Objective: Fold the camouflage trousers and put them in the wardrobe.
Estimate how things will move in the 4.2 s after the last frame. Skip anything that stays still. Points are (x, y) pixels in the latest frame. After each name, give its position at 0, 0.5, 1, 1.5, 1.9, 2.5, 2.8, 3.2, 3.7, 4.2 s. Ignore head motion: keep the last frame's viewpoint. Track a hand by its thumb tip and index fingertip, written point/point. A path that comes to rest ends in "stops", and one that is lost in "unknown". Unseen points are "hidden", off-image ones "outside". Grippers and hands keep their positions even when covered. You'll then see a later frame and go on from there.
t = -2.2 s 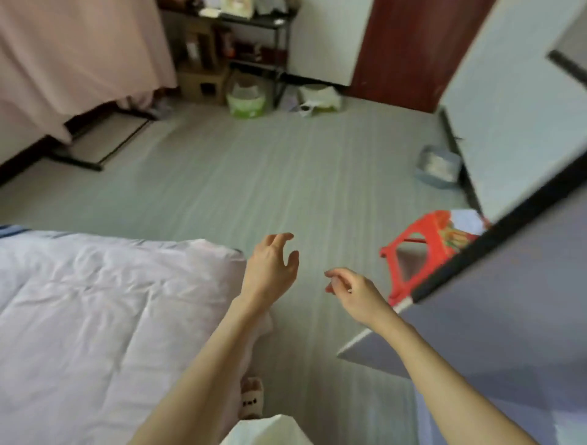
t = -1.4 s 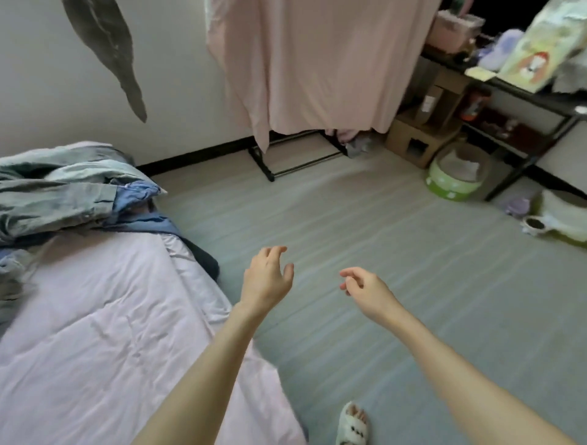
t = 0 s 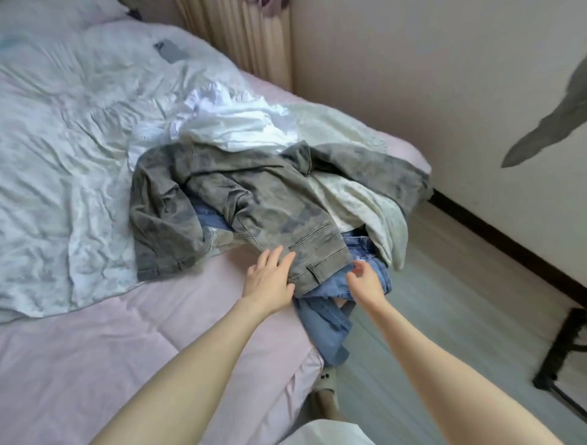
camouflage trousers: (252, 202) (263, 195) (205, 215) (153, 265) (61, 240) hidden hidden hidden outside outside
left hand: (293, 281)/(290, 247) (303, 297)/(289, 251) (200, 283)/(214, 254) (51, 292)/(54, 270) outside unknown
right hand: (351, 275)/(347, 263) (323, 244)/(324, 243) (272, 254)/(267, 237) (171, 323)/(212, 254) (210, 261)/(219, 264) unknown

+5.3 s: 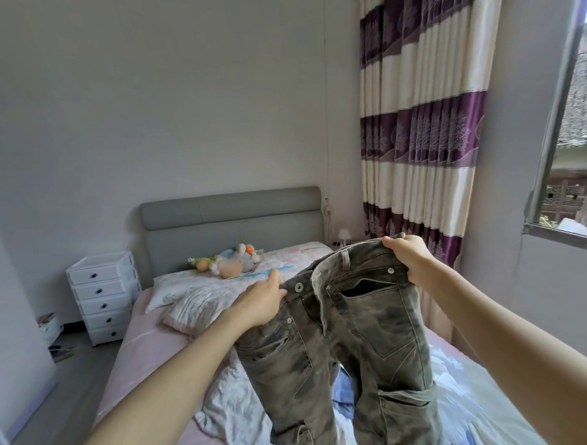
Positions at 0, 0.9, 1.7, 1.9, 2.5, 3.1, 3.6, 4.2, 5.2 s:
camouflage trousers: (344, 339) (328, 329) (121, 200) (65, 183) (310, 319) (388, 434) outside outside outside
left hand: (284, 289)/(276, 287) (286, 209)/(271, 201) (53, 50)/(27, 78) outside (319, 243)/(302, 247) (386, 392)/(376, 385) (381, 407)/(398, 422) outside/(346, 437) outside
right hand: (380, 239)/(379, 244) (363, 216)/(354, 210) (144, 71)/(139, 56) (106, 31)/(98, 14) (347, 259)/(346, 246) (458, 390)/(459, 385) (453, 444)/(430, 418) outside outside

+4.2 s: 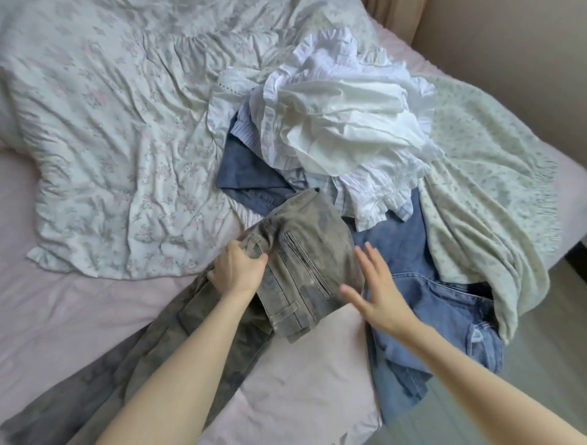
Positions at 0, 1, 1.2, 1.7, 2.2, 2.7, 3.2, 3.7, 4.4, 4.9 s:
camouflage trousers: (266, 284) (145, 354) (145, 360) (111, 420) (132, 405) outside outside outside hidden hidden
left hand: (263, 254)/(240, 244) (129, 340)/(174, 327) (166, 359)/(167, 347) (179, 382)/(142, 344) (189, 385)/(168, 348) outside outside outside unknown
right hand: (337, 284)/(354, 243) (175, 375)/(159, 356) (190, 331)/(188, 312) (221, 367)/(232, 308) (200, 368)/(210, 330) outside outside/(154, 406) outside unknown

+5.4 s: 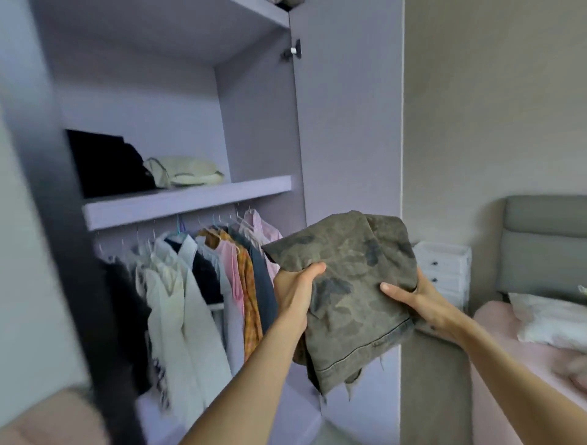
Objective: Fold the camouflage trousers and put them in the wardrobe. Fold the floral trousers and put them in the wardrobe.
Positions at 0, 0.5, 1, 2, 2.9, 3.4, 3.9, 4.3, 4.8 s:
camouflage trousers: (349, 289) (234, 160) (131, 179) (153, 177) hidden hidden hidden hidden hidden
left hand: (323, 261)/(312, 257) (211, 134)/(206, 138) (116, 143)/(87, 137) (146, 233)/(127, 222) unknown
right hand: (380, 285)/(386, 257) (260, 151)/(270, 130) (153, 160)/(152, 156) (186, 223)/(177, 219) unknown

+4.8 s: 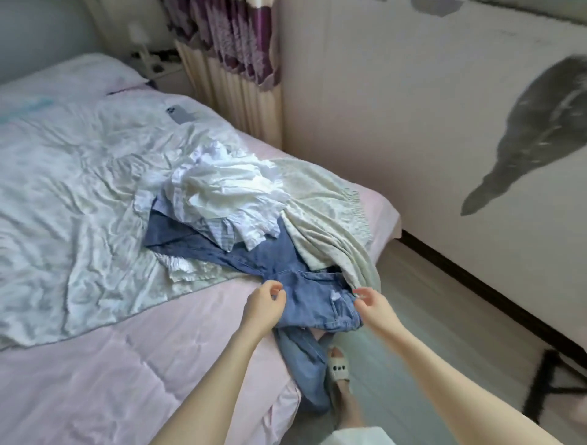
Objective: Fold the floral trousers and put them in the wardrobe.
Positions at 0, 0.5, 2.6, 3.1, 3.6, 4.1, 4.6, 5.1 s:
pale floral trousers: (326, 216) (325, 212) (199, 94) (210, 148) (172, 118) (154, 43) outside hidden
left hand: (282, 291)/(281, 286) (318, 234)/(311, 219) outside (167, 118)/(81, 59) outside outside unknown
right hand: (357, 301)/(352, 291) (357, 222)/(371, 228) outside outside outside unknown

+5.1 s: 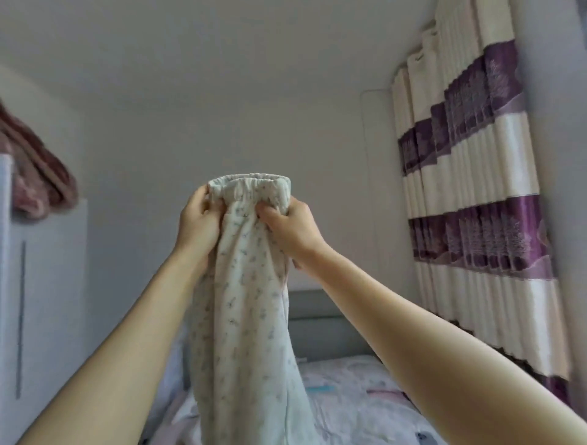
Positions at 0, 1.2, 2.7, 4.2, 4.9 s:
pale floral trousers: (248, 312) outside outside outside outside
left hand: (221, 194)/(227, 182) outside outside outside outside
right hand: (262, 207)/(256, 211) outside outside outside outside

